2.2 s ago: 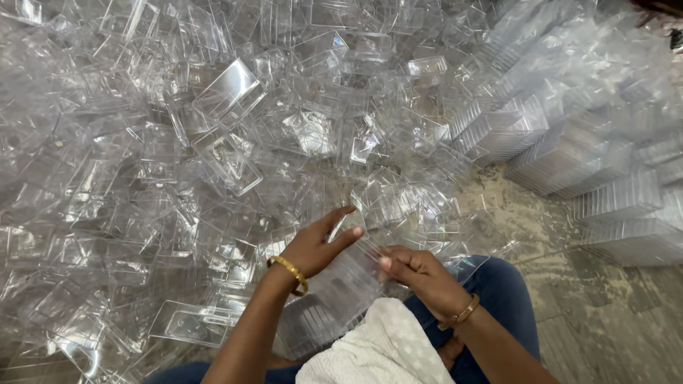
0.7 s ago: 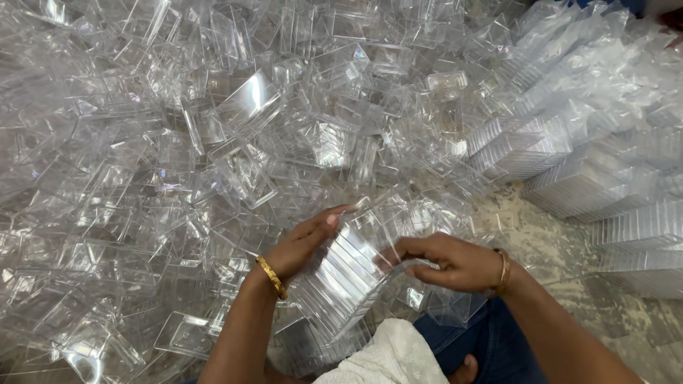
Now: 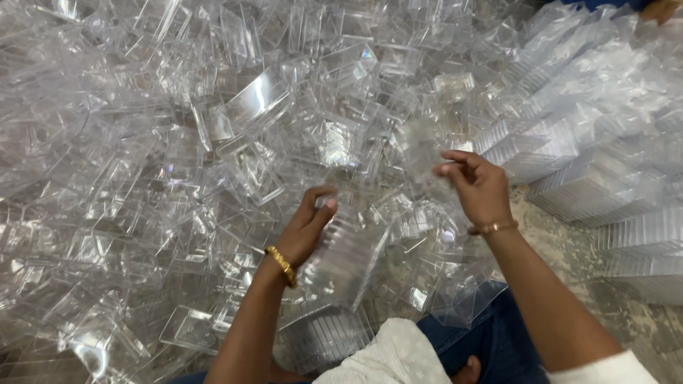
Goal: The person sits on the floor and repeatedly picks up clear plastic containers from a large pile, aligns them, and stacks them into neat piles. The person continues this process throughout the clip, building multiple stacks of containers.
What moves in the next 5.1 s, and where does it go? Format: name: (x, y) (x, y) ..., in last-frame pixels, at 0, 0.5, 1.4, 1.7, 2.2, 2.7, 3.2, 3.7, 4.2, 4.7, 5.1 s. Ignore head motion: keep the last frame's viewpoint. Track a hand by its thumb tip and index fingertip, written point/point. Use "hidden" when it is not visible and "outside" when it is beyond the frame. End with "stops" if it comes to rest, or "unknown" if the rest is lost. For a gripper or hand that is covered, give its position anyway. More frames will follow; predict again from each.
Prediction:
stack of clear plastic containers: (346, 256) (344, 250) (357, 258) (533, 242) (589, 229) hidden hidden hidden hidden hidden hidden
stack of clear plastic containers: hidden hidden hidden hidden hidden hidden (347, 261) (298, 208) (328, 242) (280, 221) (285, 222)
left hand: (334, 204)/(332, 190) (329, 198)/(333, 192) (335, 198)/(346, 189) (328, 205)/(338, 198) (296, 217)/(302, 209) (309, 218)/(316, 209) (343, 225)/(343, 219) (320, 207)/(298, 186) (329, 226)/(321, 212) (286, 207)/(267, 190) (281, 202)/(263, 181)
right hand: (442, 170)/(438, 159) (422, 178)/(422, 156) (387, 271)/(382, 231) (504, 255)/(538, 237) (540, 246)/(556, 238) (428, 291)/(438, 257) (368, 295)/(362, 285) (426, 242)/(437, 230) (361, 275)/(358, 248) (335, 249)/(344, 206) (409, 229)/(406, 239)

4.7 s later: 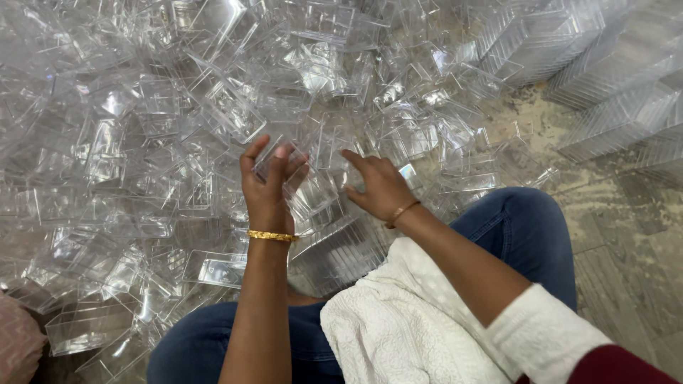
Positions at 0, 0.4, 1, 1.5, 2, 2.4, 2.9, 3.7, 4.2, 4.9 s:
stack of clear plastic containers: (284, 165) (288, 165) (314, 173) (320, 177) (309, 174) (322, 174) (344, 189) (341, 183) (352, 189) (350, 178)
clear plastic container: hidden (403, 136) (381, 160) hidden hidden hidden hidden hidden hidden hidden
clear plastic container: hidden hidden hidden hidden (432, 200) (435, 170) (396, 184) hidden hidden hidden
left hand: (286, 149)/(266, 137) (278, 143)/(259, 128) (320, 154)/(312, 138) (317, 153)/(310, 143) (288, 145)/(281, 135) (296, 145)/(289, 132) (325, 153)/(332, 151) (304, 147)/(319, 151) (318, 151)/(329, 155) (307, 154)/(310, 159)
right hand: (346, 187)/(349, 142) (419, 154)/(417, 166) (397, 188)/(392, 168) (417, 174)/(414, 161) (418, 203)/(440, 171) (446, 162)/(465, 135) (399, 172)/(394, 155) (434, 135)/(427, 127) (385, 174)/(382, 168) (387, 171)/(383, 166)

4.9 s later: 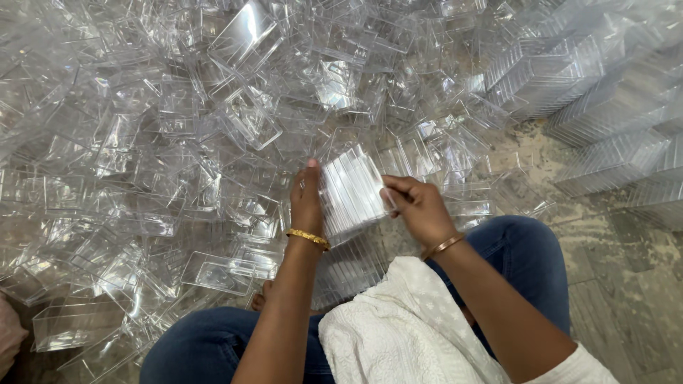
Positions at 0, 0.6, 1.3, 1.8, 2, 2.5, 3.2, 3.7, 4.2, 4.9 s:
stack of clear plastic containers: (350, 192) (360, 198) (359, 193) (346, 178) (346, 183) (363, 186) (349, 176) (355, 194) (372, 186) (638, 224)
left hand: (310, 165)/(311, 170) (324, 169)/(333, 174) (313, 161)/(318, 165) (294, 156)/(300, 157) (297, 159)/(306, 163) (307, 156)/(310, 156) (289, 155)/(297, 156) (295, 162)/(306, 165) (317, 176)/(326, 173) (231, 132)/(187, 103)
right hand: (387, 189)/(383, 184) (429, 187)/(428, 179) (429, 182)/(421, 154) (398, 208)/(396, 165) (421, 158)/(446, 125) (419, 201)/(403, 184) (435, 206)/(425, 204) (396, 188)/(393, 169) (440, 193)/(435, 150) (641, 232)/(656, 237)

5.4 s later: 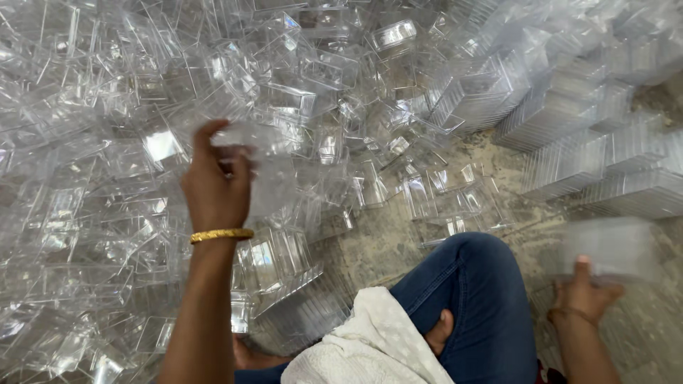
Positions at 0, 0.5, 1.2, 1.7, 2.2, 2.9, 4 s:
stack of clear plastic containers: (610, 251) (585, 219) stops
stack of clear plastic containers: hidden (394, 250) (370, 238) (382, 258) (387, 185) (357, 193) (422, 161)
left hand: (240, 154)/(225, 127) (368, 227)/(367, 209) (337, 259)/(354, 233) (341, 284)/(360, 244) (259, 229)/(236, 197) (302, 196)/(266, 168) (327, 244)/(318, 241)
right hand: (584, 247)/(625, 265) (414, 251)/(417, 220) (377, 230)/(386, 202) (403, 248)/(382, 208) (421, 195)/(405, 192) (375, 216)/(380, 196) (424, 195)/(447, 137)

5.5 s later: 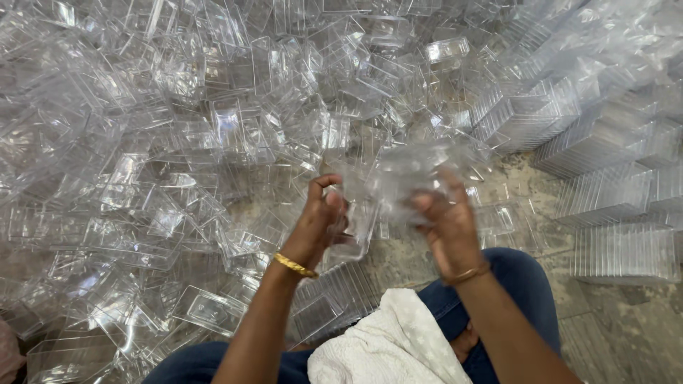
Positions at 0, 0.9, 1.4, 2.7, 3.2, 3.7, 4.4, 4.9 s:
stack of clear plastic containers: (414, 183) (377, 209) (443, 180) (438, 199) (388, 215) (326, 207) (339, 221) (331, 221)
left hand: (333, 194)/(340, 182) (328, 185)/(326, 177) (370, 215)/(350, 198) (313, 328)/(336, 292) (359, 209)/(339, 186) (275, 199)/(296, 194) (294, 203)/(295, 206) (287, 205)/(291, 209)
right hand: (424, 201)/(440, 171) (378, 231)/(401, 195) (436, 204)/(474, 167) (443, 222)/(465, 195) (399, 247)/(426, 203) (393, 207)/(381, 192) (387, 214)/(383, 199) (410, 196)/(410, 184)

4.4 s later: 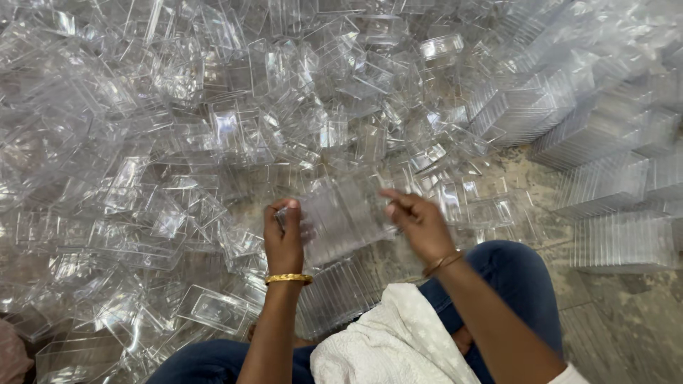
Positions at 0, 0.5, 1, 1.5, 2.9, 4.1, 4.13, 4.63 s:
stack of clear plastic containers: (339, 220) (331, 221) (320, 211) (337, 218) (503, 216) (537, 205) (538, 204) (563, 175)
left hand: (295, 203)/(296, 206) (287, 205)/(292, 209) (265, 200)/(270, 203) (292, 206)/(296, 211) (376, 178)/(370, 179) (363, 223)/(377, 197) (364, 223)/(376, 197) (343, 214)/(357, 188)
right hand: (387, 211)/(383, 197) (410, 193)/(409, 182) (379, 243)/(376, 218) (417, 209)/(416, 198) (510, 259)/(483, 252) (508, 223)/(587, 222) (505, 221)/(582, 220) (513, 178)/(591, 201)

